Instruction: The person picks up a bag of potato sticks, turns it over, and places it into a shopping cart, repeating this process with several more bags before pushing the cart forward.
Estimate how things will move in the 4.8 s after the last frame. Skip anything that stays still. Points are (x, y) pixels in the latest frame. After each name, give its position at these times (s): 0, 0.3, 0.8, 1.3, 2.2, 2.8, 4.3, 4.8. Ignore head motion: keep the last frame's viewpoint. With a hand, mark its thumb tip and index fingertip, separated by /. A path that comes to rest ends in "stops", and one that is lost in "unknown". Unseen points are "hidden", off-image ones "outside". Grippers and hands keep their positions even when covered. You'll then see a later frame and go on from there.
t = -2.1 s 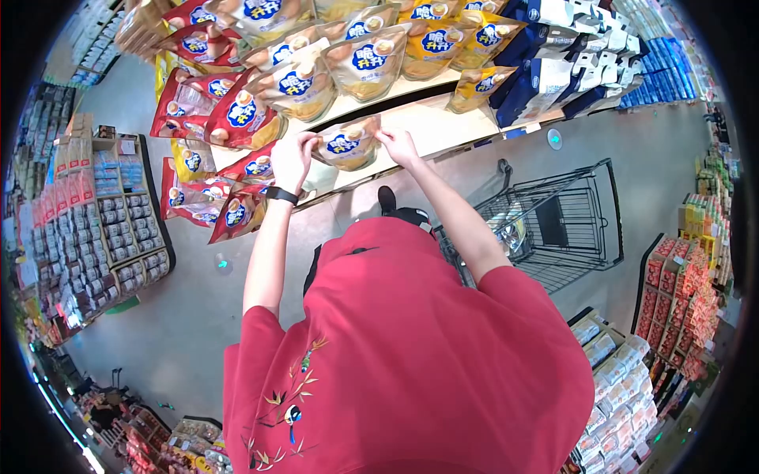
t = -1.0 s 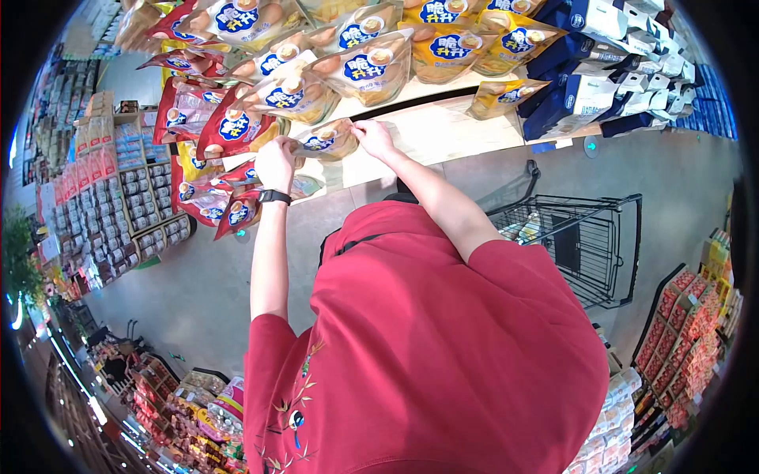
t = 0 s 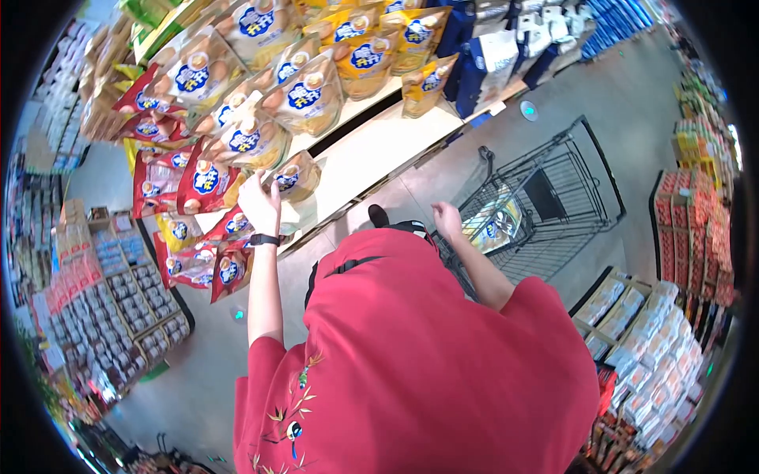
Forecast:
beige potato stick bag: hidden hidden hidden (605, 270) (508, 209) (560, 215) (350, 270) (358, 210)
left hand: (275, 182)/(264, 172) (315, 202)/(308, 189) (421, 447)/(426, 449) (598, 327)/(598, 322) (630, 221)/(628, 227) (639, 308)/(628, 294) (330, 283)/(321, 264) (335, 216)/(328, 201)
right hand: (436, 209)/(434, 206) (454, 271)/(455, 263) (475, 320)/(482, 313) (517, 261)/(520, 261) (512, 227)/(509, 228) (561, 244)/(560, 243) (372, 276)/(372, 264) (382, 209)/(378, 199)

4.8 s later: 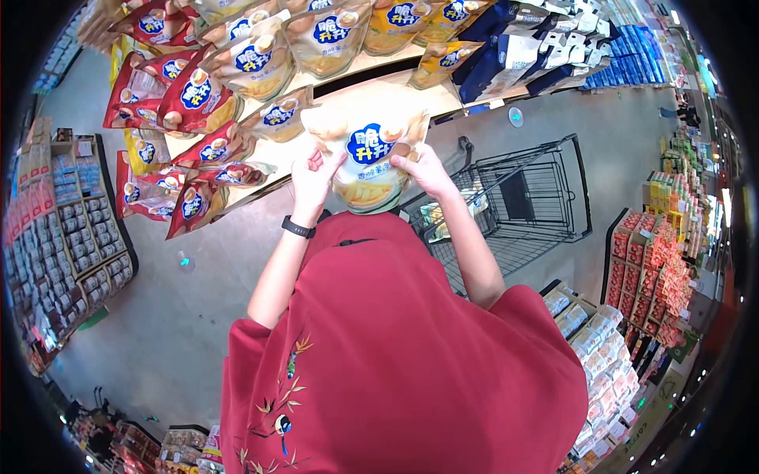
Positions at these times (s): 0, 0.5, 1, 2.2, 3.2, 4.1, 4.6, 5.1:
beige potato stick bag: (366, 154) (376, 117) (358, 93) (345, 91) (350, 84) stops
left hand: (343, 154)/(337, 137) (369, 102)/(355, 102) (349, 71)/(338, 69) (330, 81)/(320, 81) (325, 83)/(316, 78) (367, 227)/(367, 215) (384, 246)/(381, 233) (446, 251)/(438, 221)
right hand: (391, 159)/(387, 149) (403, 113)/(401, 110) (382, 84)/(380, 80) (381, 74)/(380, 72) (400, 109)/(403, 102) (417, 281)/(421, 277) (452, 271)/(454, 268) (461, 247)/(458, 249)

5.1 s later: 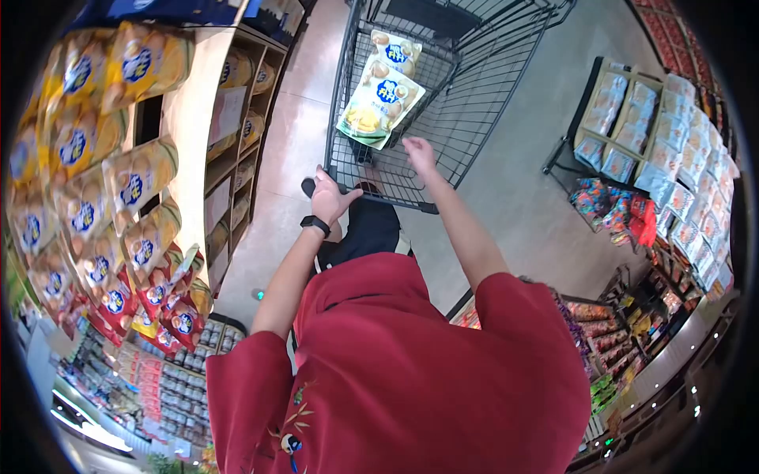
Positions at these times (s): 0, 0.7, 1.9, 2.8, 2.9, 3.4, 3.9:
beige potato stick bag: (379, 103) (378, 103) (315, 161) (227, 258) (213, 256) (170, 251) (166, 249)
left hand: (357, 188)/(320, 164) (362, 189)/(323, 162) (308, 206)/(307, 190) (204, 301)/(200, 294) (193, 299)/(192, 294) (153, 301)/(152, 301) (150, 296)/(148, 296)
right hand: (403, 139)/(407, 139) (390, 112)/(392, 114) (353, 175)/(341, 161) (232, 249)/(231, 242) (215, 248)/(216, 242) (170, 222)/(174, 215) (168, 220)/(174, 215)

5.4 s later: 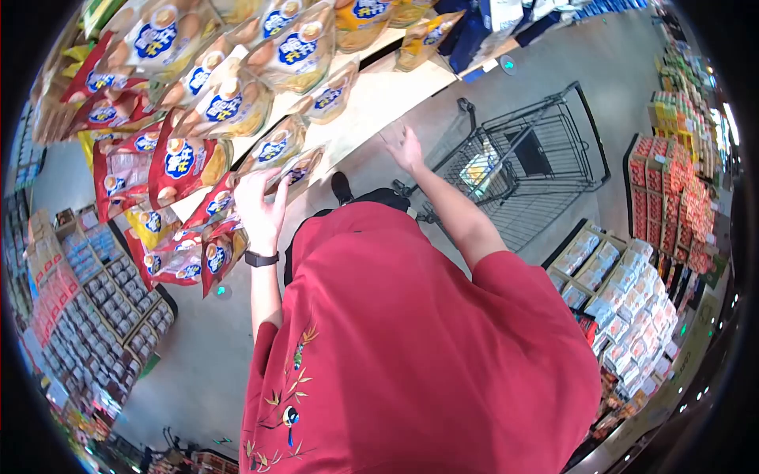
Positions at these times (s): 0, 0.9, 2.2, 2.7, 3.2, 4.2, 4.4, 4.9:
beige potato stick bag: (479, 167) (479, 167) (495, 171) (533, 192) (517, 186) (450, 190) (441, 167) (392, 122)
left hand: (287, 181)/(278, 173) (479, 215)/(460, 192) (487, 231)/(486, 197) (502, 208)/(492, 185) (547, 180)/(542, 177) (454, 195)/(452, 188) (437, 168)/(436, 164) (377, 126)/(374, 126)
right hand: (388, 146)/(407, 126) (477, 247)/(487, 243) (499, 180)/(497, 181) (541, 222)/(538, 215) (541, 237)/(536, 223) (480, 222)/(476, 204) (474, 199)/(470, 181) (418, 111)/(413, 112)

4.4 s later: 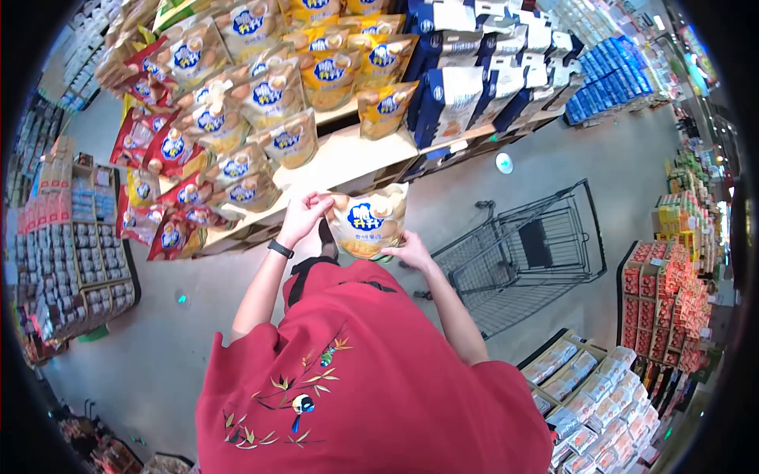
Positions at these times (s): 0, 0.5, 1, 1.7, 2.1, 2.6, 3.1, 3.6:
beige potato stick bag: (366, 220) (333, 172) (310, 162) (301, 162) (303, 164) (303, 164) (303, 164) hidden
black wire shopping cart: (518, 258) (518, 258) (518, 258) (518, 258) (518, 258) (518, 258) (528, 269) (536, 262)
left hand: (331, 199)/(333, 198) (293, 157)/(293, 159) (270, 150)/(271, 152) (266, 158)/(264, 158) (280, 151)/(273, 137) (426, 214)/(437, 199) (595, 450)/(607, 457) (635, 286)/(639, 286)
right hand: (384, 251)/(387, 236) (356, 166)/(353, 167) (330, 149)/(330, 150) (329, 162)/(332, 162) (384, 224)/(390, 226) (438, 301)/(443, 298) (477, 319)/(464, 316) (469, 307)/(466, 314)

